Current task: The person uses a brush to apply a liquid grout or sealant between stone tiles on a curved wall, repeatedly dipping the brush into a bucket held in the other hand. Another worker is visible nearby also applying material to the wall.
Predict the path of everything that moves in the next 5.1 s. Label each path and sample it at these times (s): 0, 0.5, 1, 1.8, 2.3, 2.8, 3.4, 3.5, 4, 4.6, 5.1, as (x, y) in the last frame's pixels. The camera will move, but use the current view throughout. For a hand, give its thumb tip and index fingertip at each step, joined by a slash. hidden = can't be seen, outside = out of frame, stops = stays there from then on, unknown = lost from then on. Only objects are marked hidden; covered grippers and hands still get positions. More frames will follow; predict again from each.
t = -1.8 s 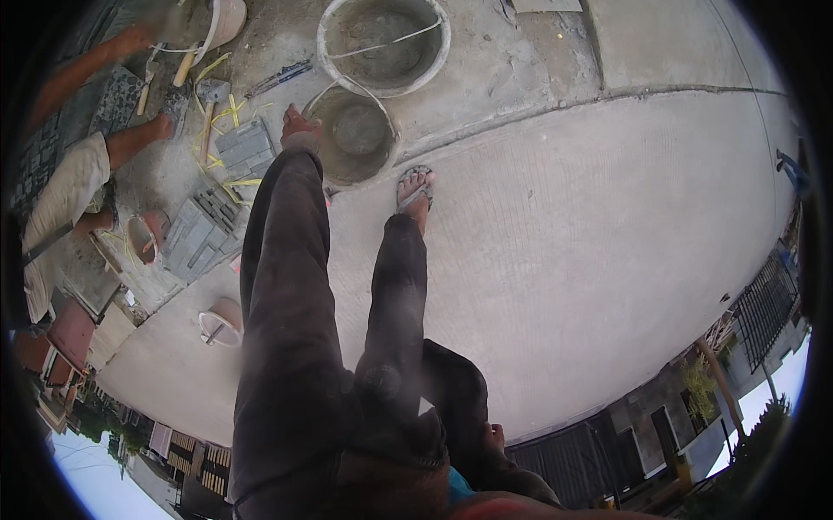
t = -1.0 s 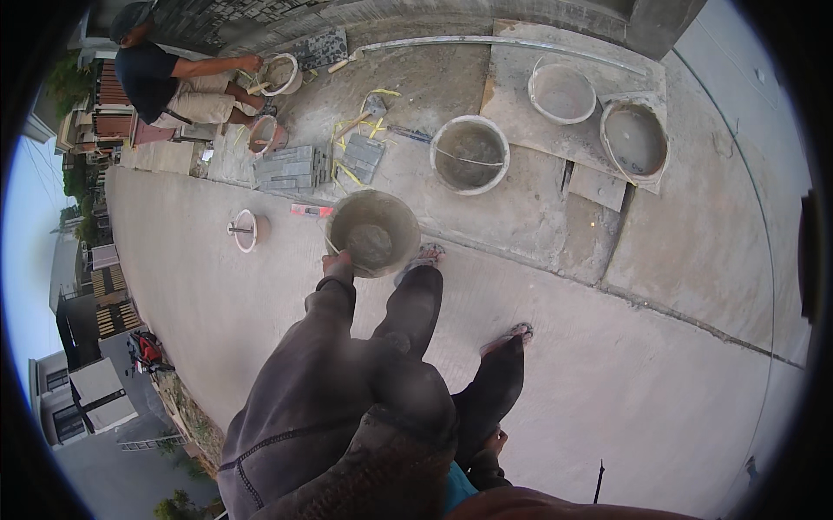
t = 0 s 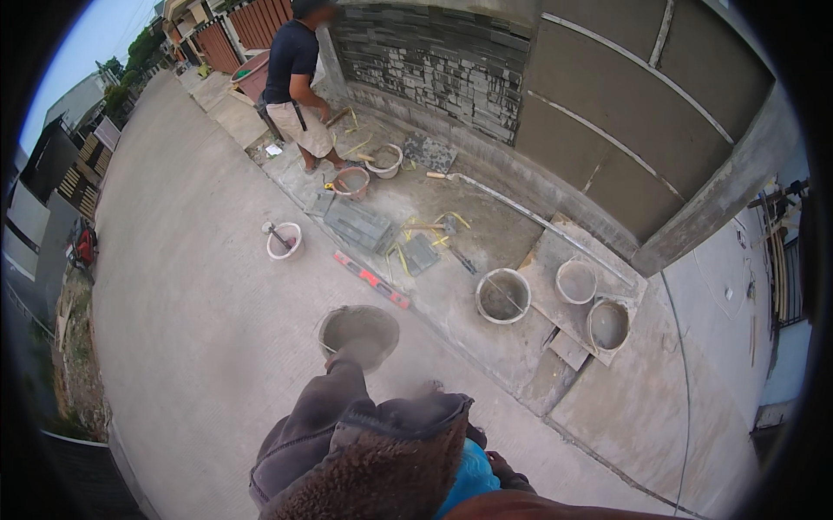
cement-coated gray bucket: (358, 337) (352, 346) (347, 348) (346, 350) (347, 352) (349, 355) (344, 363) (342, 375) (338, 427) (342, 417) (341, 414)
left hand: (347, 352)/(340, 356) (347, 372)/(343, 369) (341, 379)/(339, 376) (329, 367)/(333, 368) (332, 368)/(334, 369) (330, 366)/(334, 365) (325, 387)/(323, 385) (326, 402)/(324, 398) (339, 456)/(339, 457) (335, 443)/(340, 438) (331, 438)/(337, 434)
right hand: (481, 452)/(482, 454) (478, 447)/(483, 448) (473, 447)/(478, 447) (470, 456)/(475, 456) (467, 454)/(473, 453) (467, 452)/(476, 450) (490, 306)/(500, 301) (489, 295)/(497, 291) (502, 262)/(507, 254) (525, 393)/(526, 387) (499, 401)/(503, 394)

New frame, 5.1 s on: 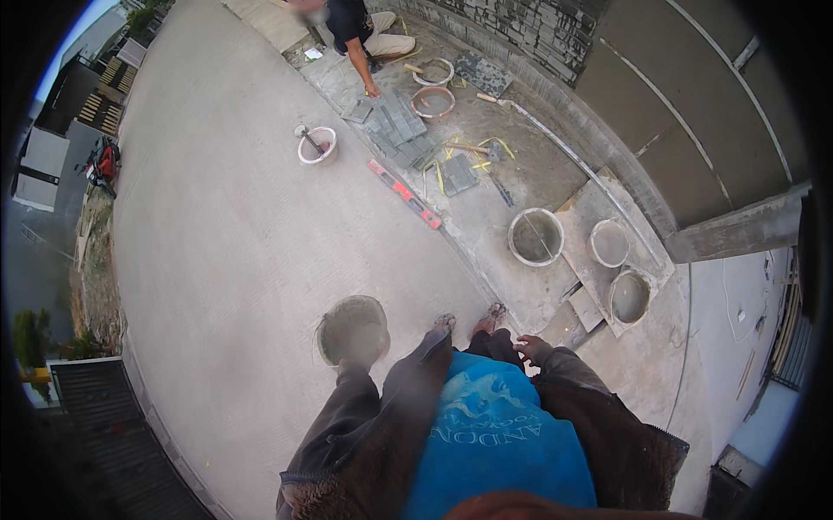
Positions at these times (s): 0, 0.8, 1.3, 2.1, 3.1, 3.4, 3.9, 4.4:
cement-coated gray bucket: (353, 331) (351, 328) (347, 330) (375, 318) (510, 376) (563, 438) outside outside
left hand: (340, 355)/(346, 351) (337, 350)/(344, 346) (334, 351)/(341, 349) (365, 343)/(363, 343) (491, 379)/(488, 374) (559, 439)/(556, 432) outside/(589, 517) outside
right hand: (511, 348)/(516, 341) (508, 375)/(509, 379) (500, 380)/(500, 384) (496, 408)/(497, 408) (462, 513)/(463, 509) outside outside outside

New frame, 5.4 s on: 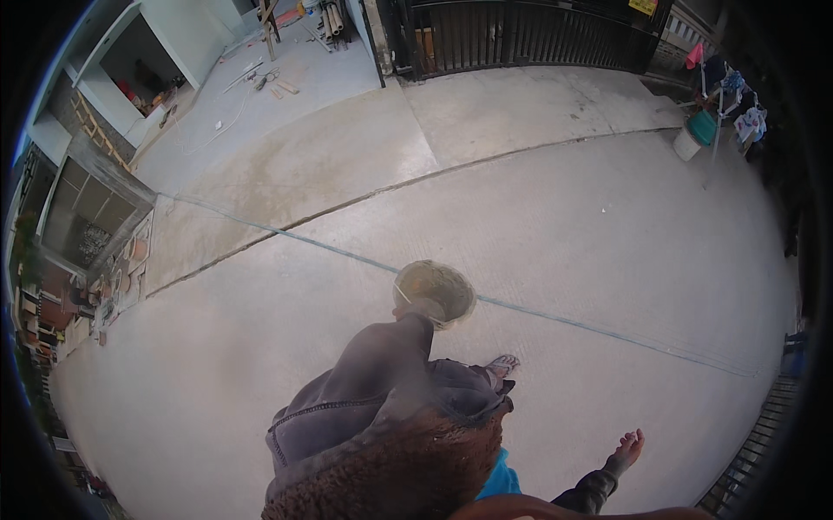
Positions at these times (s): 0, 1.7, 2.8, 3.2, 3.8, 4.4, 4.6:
cement-coated gray bucket: (433, 294) (780, 271) hidden hidden hidden hidden hidden
left hand: (426, 300)/(407, 305) (779, 269)/(775, 266) unknown
right hand: (625, 439)/(630, 434) (768, 357)/(765, 360) unknown

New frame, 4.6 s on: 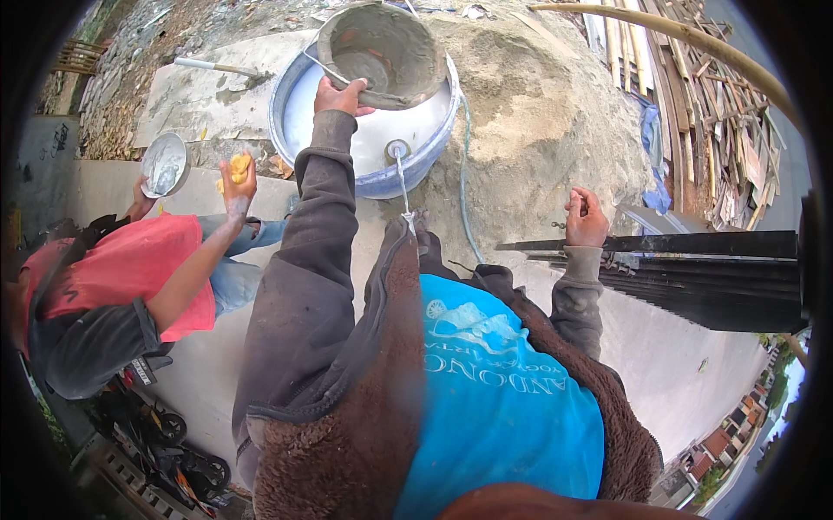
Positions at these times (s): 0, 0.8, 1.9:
cement-coated gray bucket: (381, 55) (364, 85) (366, 80)
left hand: (365, 80)/(346, 76) (338, 102)/(327, 97) (344, 95)/(334, 93)
right hand: (573, 193)/(574, 189) (537, 228)/(537, 228) (538, 244)/(537, 244)

